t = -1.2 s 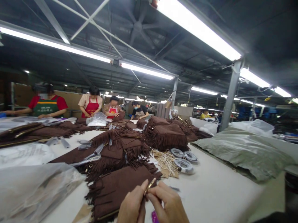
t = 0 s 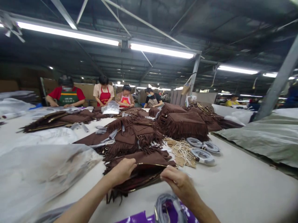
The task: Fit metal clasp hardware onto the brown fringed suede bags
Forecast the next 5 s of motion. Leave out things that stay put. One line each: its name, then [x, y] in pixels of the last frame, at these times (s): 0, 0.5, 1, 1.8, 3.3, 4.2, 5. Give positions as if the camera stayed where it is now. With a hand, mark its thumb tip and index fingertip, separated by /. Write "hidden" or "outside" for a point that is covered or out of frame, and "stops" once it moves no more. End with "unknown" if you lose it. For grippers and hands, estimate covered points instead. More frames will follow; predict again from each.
brown fringed suede bag: [141, 170] [137, 167] [135, 165] [133, 165] [131, 158] stops
left hand: [136, 166]/[135, 173] [130, 158]/[128, 163] [130, 157]/[127, 162] [120, 165]/[126, 165] [137, 168]/[134, 176] [134, 166]/[130, 170] [135, 166]/[133, 171]
right hand: [162, 176]/[161, 182] [135, 176]/[132, 180] [133, 175]/[131, 181] [129, 174]/[129, 176] [153, 148]/[145, 147] [139, 160]/[137, 164] [134, 164]/[133, 171]

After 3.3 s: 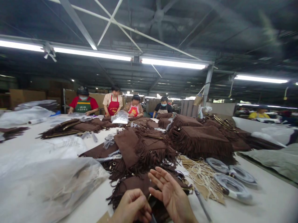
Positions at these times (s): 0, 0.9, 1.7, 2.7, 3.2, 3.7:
brown fringed suede bag: [144, 188] [144, 188] [144, 188] [144, 188] [144, 188] [151, 199]
left hand: [150, 197]/[145, 207] [146, 193]/[141, 198] [147, 194]/[144, 200] [141, 196]/[140, 204] [138, 207]/[140, 203] [137, 196]/[143, 205]
right hand: [170, 173]/[159, 169] [152, 187]/[149, 191] [147, 192]/[144, 199] [146, 195]/[144, 208] unknown

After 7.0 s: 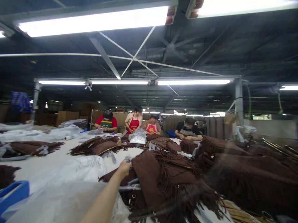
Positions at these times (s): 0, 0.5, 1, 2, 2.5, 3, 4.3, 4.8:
brown fringed suede bag: hidden [151, 180] outside outside outside outside stops

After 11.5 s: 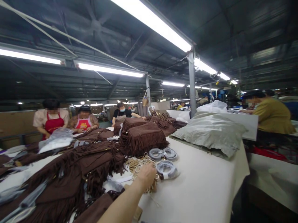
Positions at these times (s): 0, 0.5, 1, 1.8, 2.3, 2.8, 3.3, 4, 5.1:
coiled plastic-wrapped strap with clasps: [166, 169] [168, 169] [99, 191] outside outside outside outside outside outside
left hand: [156, 178]/[155, 178] [163, 172]/[161, 174] [100, 155]/[98, 162] [55, 218]/outside outside outside outside outside outside

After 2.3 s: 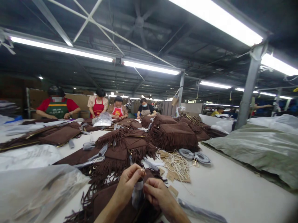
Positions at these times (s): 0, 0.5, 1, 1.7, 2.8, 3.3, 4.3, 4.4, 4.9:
brown fringed suede bag: [114, 203] [114, 203] [114, 203] [114, 203] [114, 203] [114, 203] [114, 203] [114, 203] [132, 206]
coiled plastic-wrapped strap with clasps: [138, 191] [144, 195] [141, 177] [141, 186] [139, 187] [139, 188] [138, 189] [140, 190] outside
left hand: [142, 169]/[144, 177] [147, 182]/[150, 182] [151, 191]/[152, 199] [155, 206]/[159, 197] [155, 205]/[157, 200] [156, 207]/[157, 201] [141, 215]/[145, 209] outside/[140, 214] [138, 186]/[138, 193]
right hand: [142, 183]/[147, 193] [146, 188]/[150, 198] [157, 192]/[154, 192] [165, 200]/[164, 183] [164, 198]/[161, 200] [161, 202]/[159, 210] [146, 186]/[145, 181] [149, 184]/[145, 178] outside/[157, 222]

